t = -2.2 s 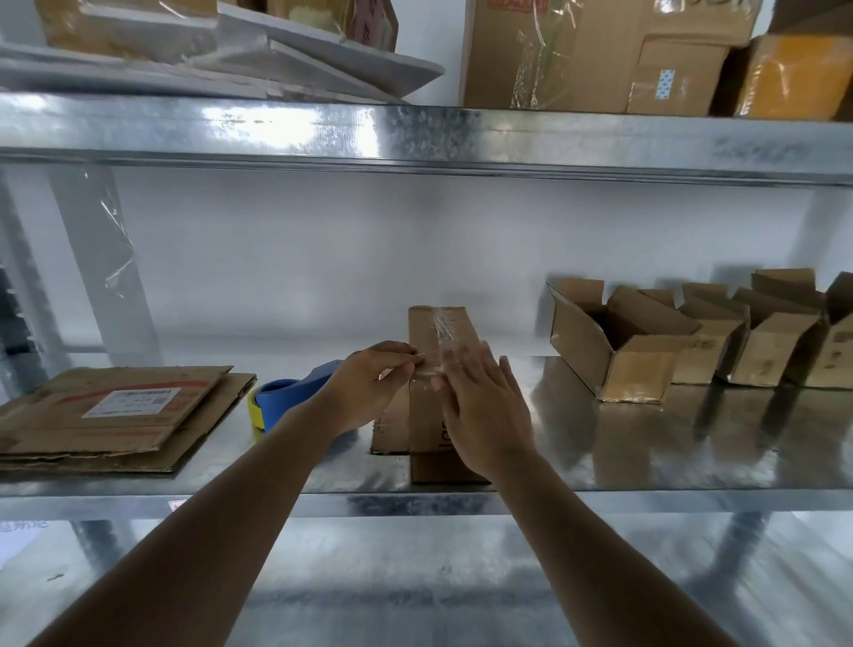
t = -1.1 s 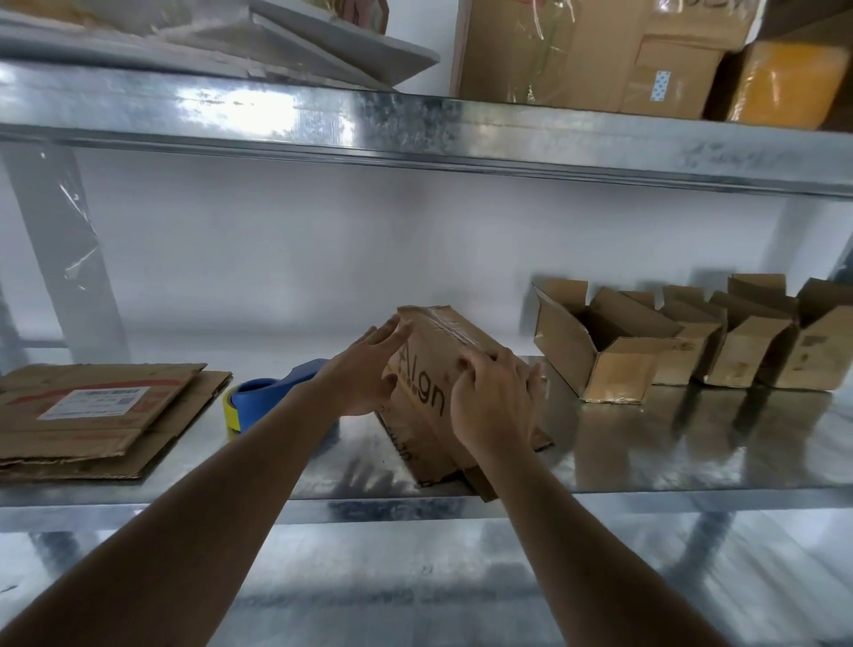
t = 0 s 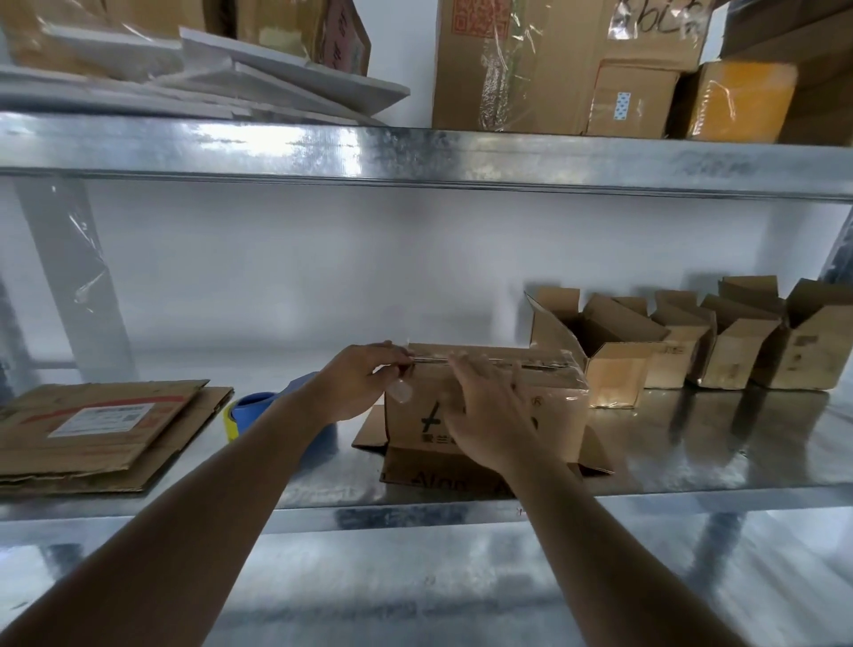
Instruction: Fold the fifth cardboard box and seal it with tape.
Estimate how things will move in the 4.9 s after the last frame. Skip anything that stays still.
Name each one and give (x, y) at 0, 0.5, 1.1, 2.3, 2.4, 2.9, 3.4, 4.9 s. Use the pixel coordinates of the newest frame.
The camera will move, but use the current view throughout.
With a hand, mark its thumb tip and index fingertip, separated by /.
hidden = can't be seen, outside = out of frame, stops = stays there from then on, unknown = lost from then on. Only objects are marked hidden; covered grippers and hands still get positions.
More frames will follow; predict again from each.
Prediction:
brown cardboard box printed Align: (482, 414) (487, 420) (489, 424) (490, 421) (485, 420) (456, 412) (453, 411) (439, 424)
left hand: (388, 367)/(406, 370) (397, 381)/(411, 356) (411, 417)/(415, 363) (384, 385)/(401, 351) (380, 384)/(397, 352) (381, 366)/(395, 365) (381, 367)/(395, 370) (417, 391)/(423, 361)
right hand: (442, 393)/(449, 354) (416, 403)/(445, 392) (450, 387)/(448, 388) (381, 388)/(434, 362) (378, 391)/(426, 367) (411, 392)/(419, 380) (407, 382)/(416, 386) (415, 400)/(421, 376)

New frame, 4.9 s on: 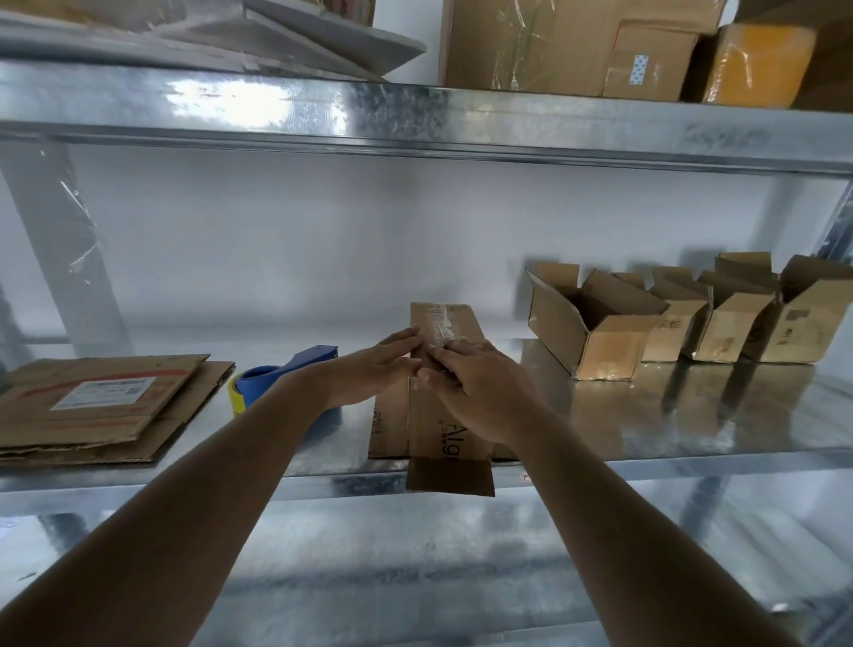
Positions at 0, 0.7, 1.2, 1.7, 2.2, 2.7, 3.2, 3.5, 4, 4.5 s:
brown cardboard box printed Align: (446, 394) (448, 392) (444, 397) (441, 393) (457, 373) (462, 346) (438, 361) (456, 367) stops
left hand: (425, 362)/(429, 333) (406, 388)/(418, 335) (392, 417)/(405, 363) (384, 414)/(396, 367) (374, 392)/(372, 351) (426, 344)/(421, 361) (442, 343)/(434, 333) (474, 366)/(450, 359) (462, 388)/(437, 386) (442, 409)/(446, 340)
right hand: (424, 369)/(428, 347) (403, 363)/(421, 358) (412, 357)/(429, 334) (424, 356)/(430, 338) (442, 345)/(477, 305) (529, 333)/(516, 348) (481, 371)/(494, 372) (510, 299)/(505, 278) (470, 352)/(480, 372) (458, 398)/(481, 397)

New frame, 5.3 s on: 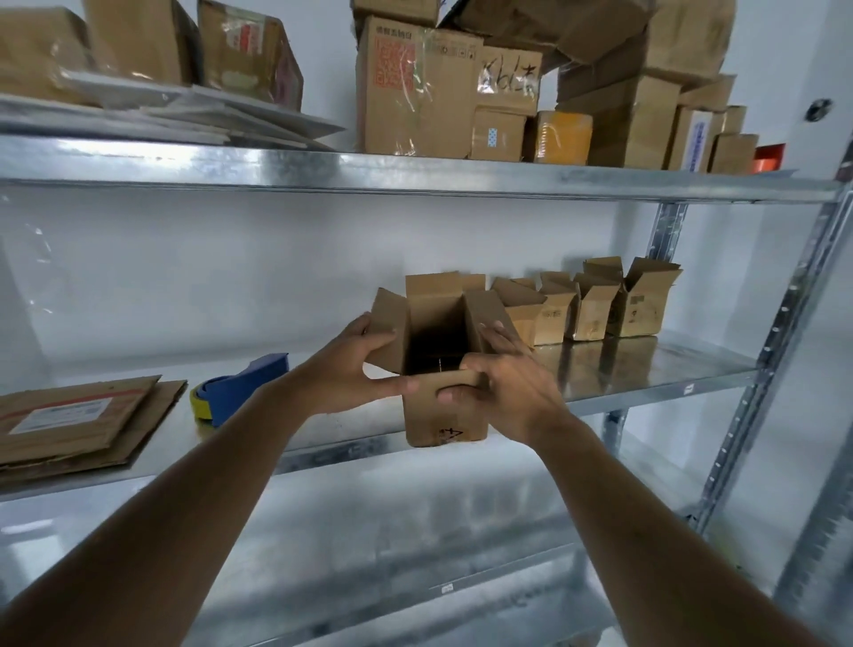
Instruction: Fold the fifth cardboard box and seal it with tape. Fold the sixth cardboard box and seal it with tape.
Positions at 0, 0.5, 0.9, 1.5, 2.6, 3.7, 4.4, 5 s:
brown cardboard box printed Align: (443, 365) (680, 398) (769, 358) (737, 321) (774, 322) (778, 317) (796, 315) hidden
left hand: (409, 380)/(400, 336) (591, 380)/(556, 376) (692, 352)/(660, 333) (695, 318)/(673, 316) (730, 323)/(723, 324) (731, 316)/(710, 324) (651, 324)/(630, 313) (406, 396)/(354, 389)
right hand: (439, 391)/(454, 381) (651, 434)/(653, 418) (765, 397)/(743, 390) (736, 345)/(728, 341) (749, 319)/(730, 325) (744, 306)/(731, 311) (666, 313)/(654, 322) (409, 378)/(397, 381)

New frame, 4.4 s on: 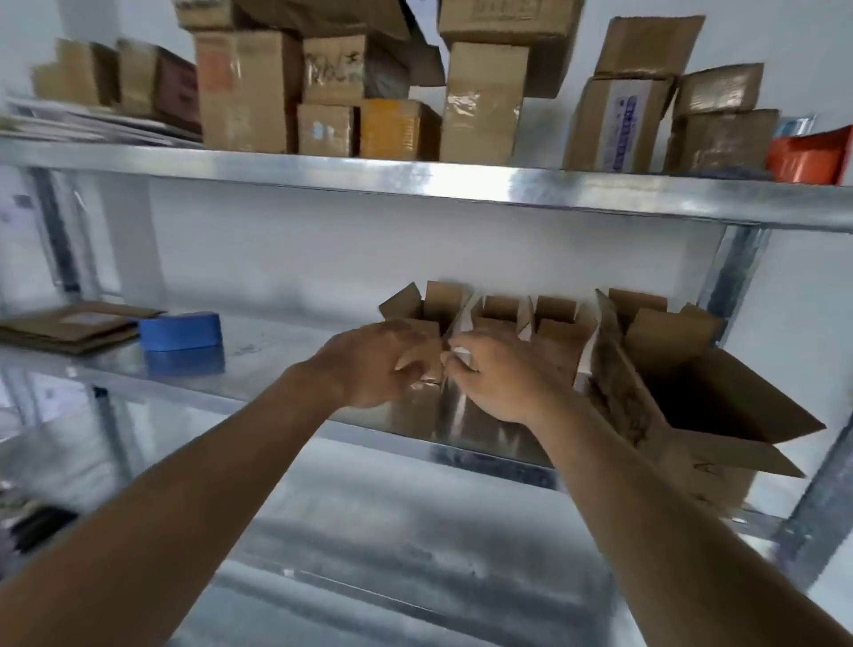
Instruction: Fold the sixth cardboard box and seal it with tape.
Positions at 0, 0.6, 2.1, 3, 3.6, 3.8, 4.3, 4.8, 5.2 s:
cardboard box with red stripe and white label: (77, 320) (77, 320) (90, 326) (48, 292) (17, 288) (32, 297) (63, 300) (116, 318) (170, 328)
left hand: (423, 361)/(428, 345) (78, 343)/(102, 334) (31, 311)/(45, 319) outside/(1, 247) outside outside outside (34, 291)/(53, 240) (99, 286)/(114, 264)
right hand: (443, 352)/(455, 364) (115, 334)/(145, 340) (70, 311)/(95, 316) (23, 272)/(89, 264) outside/(34, 246) (4, 266)/(37, 254) (53, 262)/(64, 247) (97, 276)/(107, 261) (170, 285)/(174, 287)

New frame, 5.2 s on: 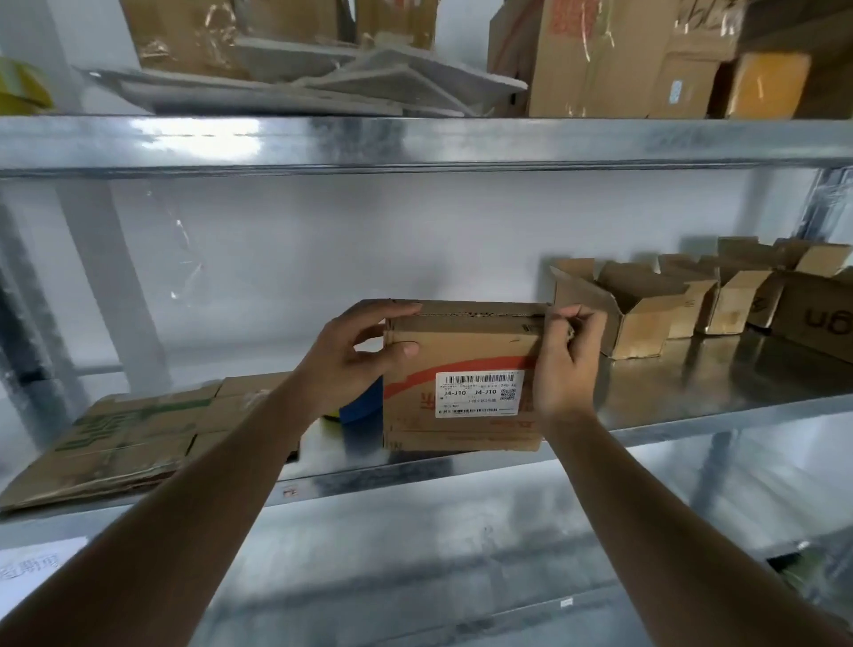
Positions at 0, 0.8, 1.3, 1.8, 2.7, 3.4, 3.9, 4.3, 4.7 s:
cardboard box with red stripe and white label: (462, 376) (519, 345) (535, 349) (543, 351) (540, 371) (531, 358) (535, 367) (543, 360) (539, 360)
left hand: (409, 344)/(416, 306) (476, 316)/(469, 296) (496, 326)/(488, 297) (502, 336)/(492, 305) (538, 360)/(518, 333) (471, 344)/(489, 321) (478, 323)/(500, 296) (503, 329)/(509, 316) (488, 313)/(490, 301)
right hand: (557, 314)/(556, 316) (596, 319)/(569, 347) (605, 301)/(567, 342) (626, 298)/(575, 334) (542, 320)/(545, 316) (521, 319)/(513, 312) (548, 336)/(537, 329) (553, 341)/(539, 304) (538, 323)/(526, 315)

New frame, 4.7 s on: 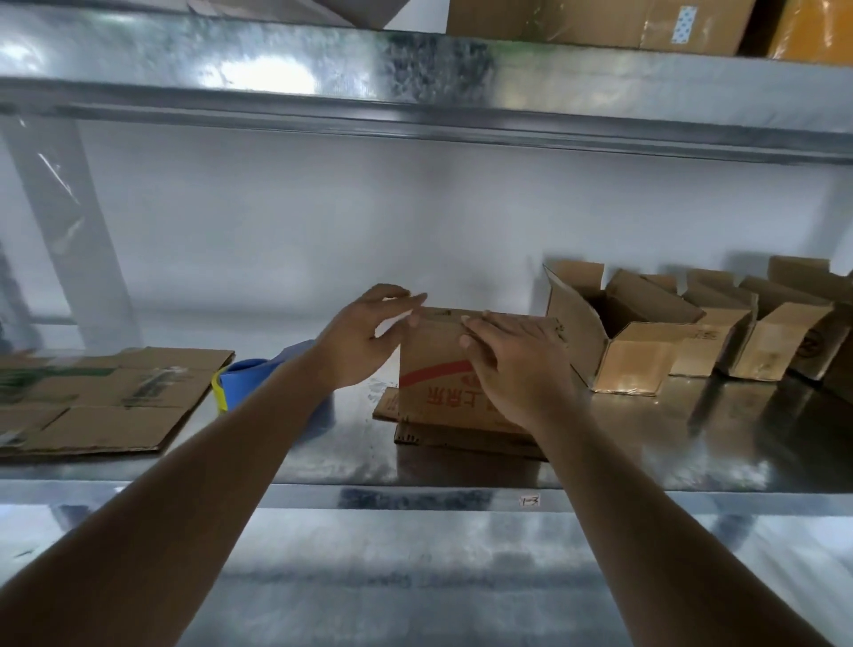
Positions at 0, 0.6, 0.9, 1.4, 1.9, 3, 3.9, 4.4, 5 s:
cardboard box with red stripe and white label: (473, 382) (438, 381) (441, 381) (436, 384) (443, 382) stops
blue tape dispenser with yellow roll: (260, 379) (286, 341) (298, 291) (365, 265) (393, 268) (362, 261) (306, 282) (311, 251) (403, 246)
left hand: (410, 315)/(422, 300) (290, 338)/(292, 307) (304, 309)/(312, 264) (352, 288)/(371, 243) (377, 287)/(403, 254) (359, 273)/(387, 243) (313, 289)/(343, 254) (332, 251)/(345, 233) (415, 250)/(396, 265)
right hand: (470, 336)/(468, 323) (435, 329)/(425, 323) (442, 330)/(432, 321) (453, 310)/(455, 300) (448, 299)/(456, 294) (480, 297)/(474, 316) (479, 300)/(474, 318) (492, 290)/(491, 314) (514, 288)/(498, 298)

